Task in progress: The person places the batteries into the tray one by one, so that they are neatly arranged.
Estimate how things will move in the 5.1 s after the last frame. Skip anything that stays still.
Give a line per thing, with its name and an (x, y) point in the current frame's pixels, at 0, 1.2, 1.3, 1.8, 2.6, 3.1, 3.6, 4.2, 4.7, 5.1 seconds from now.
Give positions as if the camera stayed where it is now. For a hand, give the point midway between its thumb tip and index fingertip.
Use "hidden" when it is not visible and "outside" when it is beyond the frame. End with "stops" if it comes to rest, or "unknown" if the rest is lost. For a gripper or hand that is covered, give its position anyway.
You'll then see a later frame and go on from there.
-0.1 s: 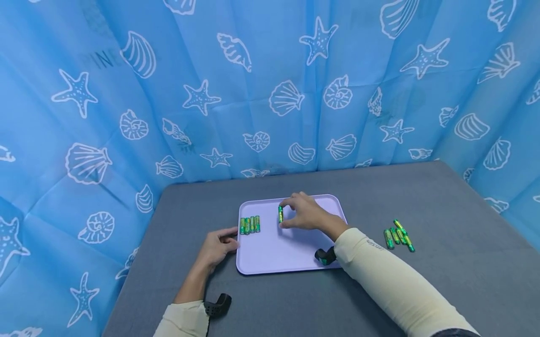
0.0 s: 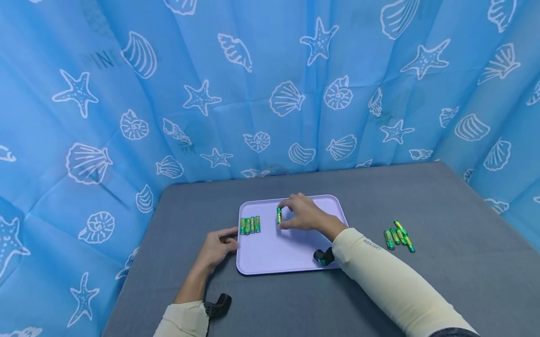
green and yellow battery: (279, 215) (261, 223) stops
right hand: (283, 219) (266, 225) (265, 225) (265, 223) (302, 205) (341, 203) (380, 215) (397, 226) (392, 235) (392, 238)

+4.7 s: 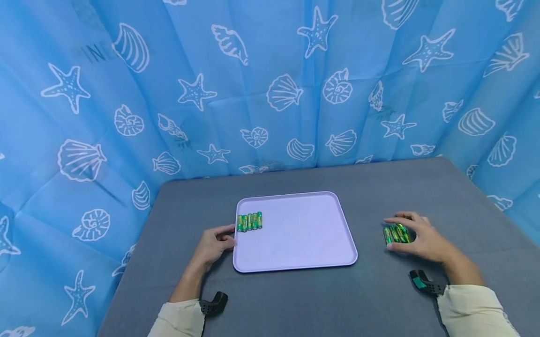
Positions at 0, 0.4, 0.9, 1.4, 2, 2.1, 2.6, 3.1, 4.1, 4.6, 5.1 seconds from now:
green and yellow battery: (388, 236) (388, 237) (389, 230) (366, 218) (315, 212) (309, 210) (283, 210) (270, 216) (264, 219) stops
right hand: (391, 233) (391, 236) (392, 230) (369, 221) (319, 215) (312, 213) (287, 212) (274, 217) (267, 220) (277, 213) (301, 211)

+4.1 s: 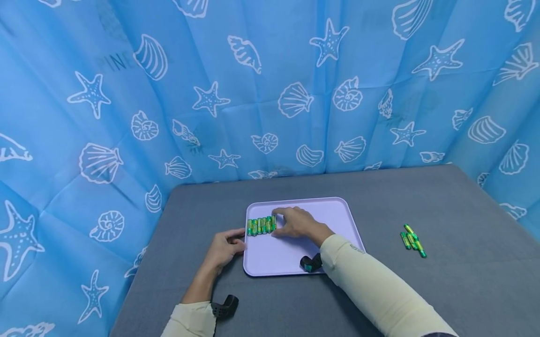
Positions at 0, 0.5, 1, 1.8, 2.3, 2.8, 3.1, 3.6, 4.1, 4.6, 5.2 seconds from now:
green and yellow battery: (411, 232) (411, 232) (411, 232) (411, 232) (411, 232) (411, 232) (411, 232) (410, 231) (413, 230) (408, 217) (382, 208)
right hand: (277, 224) (287, 217) (311, 215) (380, 207) (409, 214) (418, 227) (417, 230) (415, 233) (416, 231) (411, 219) (386, 211)

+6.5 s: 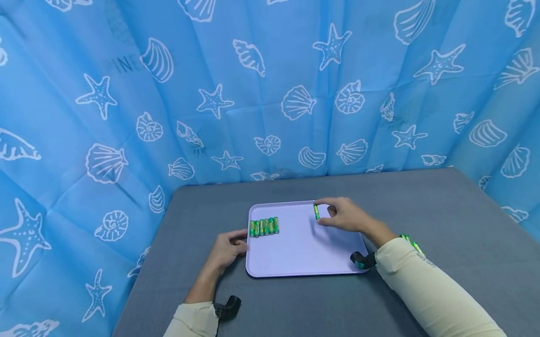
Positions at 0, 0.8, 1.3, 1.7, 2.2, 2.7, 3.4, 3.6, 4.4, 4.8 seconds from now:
green and yellow battery: (316, 213) (290, 222) (283, 225) stops
right hand: (320, 214) (294, 223) (287, 226) (284, 224) (307, 209) (343, 216) (401, 227) (410, 229) (423, 249) (424, 252)

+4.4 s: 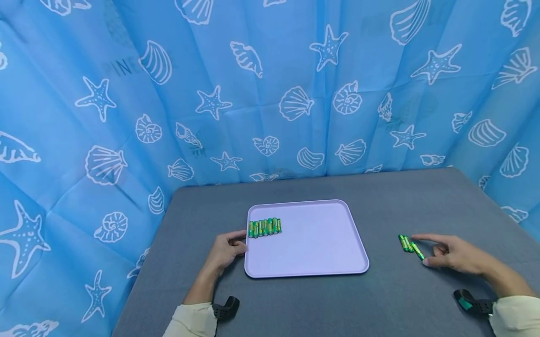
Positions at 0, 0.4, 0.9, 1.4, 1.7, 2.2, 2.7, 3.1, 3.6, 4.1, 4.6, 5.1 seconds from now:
green and yellow battery: (418, 251) (418, 251) (415, 242) (396, 229) (379, 224) (345, 220) (323, 217) (308, 217) (293, 219) (286, 225) stops
right hand: (422, 249) (422, 252) (419, 242) (399, 230) (382, 226) (350, 222) (327, 219) (312, 219) (298, 221) (290, 227) (285, 227) (288, 218)

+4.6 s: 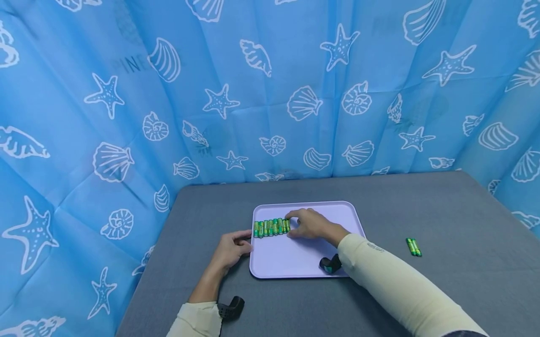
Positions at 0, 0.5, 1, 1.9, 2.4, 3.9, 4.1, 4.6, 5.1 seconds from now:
green and yellow battery: (416, 247) (416, 247) (416, 247) (416, 247) (416, 247) (420, 243) (422, 233) (404, 219) (375, 213)
right hand: (291, 228) (295, 219) (318, 208) (398, 209) (417, 226) (423, 244) (424, 235) (407, 220) (379, 216)

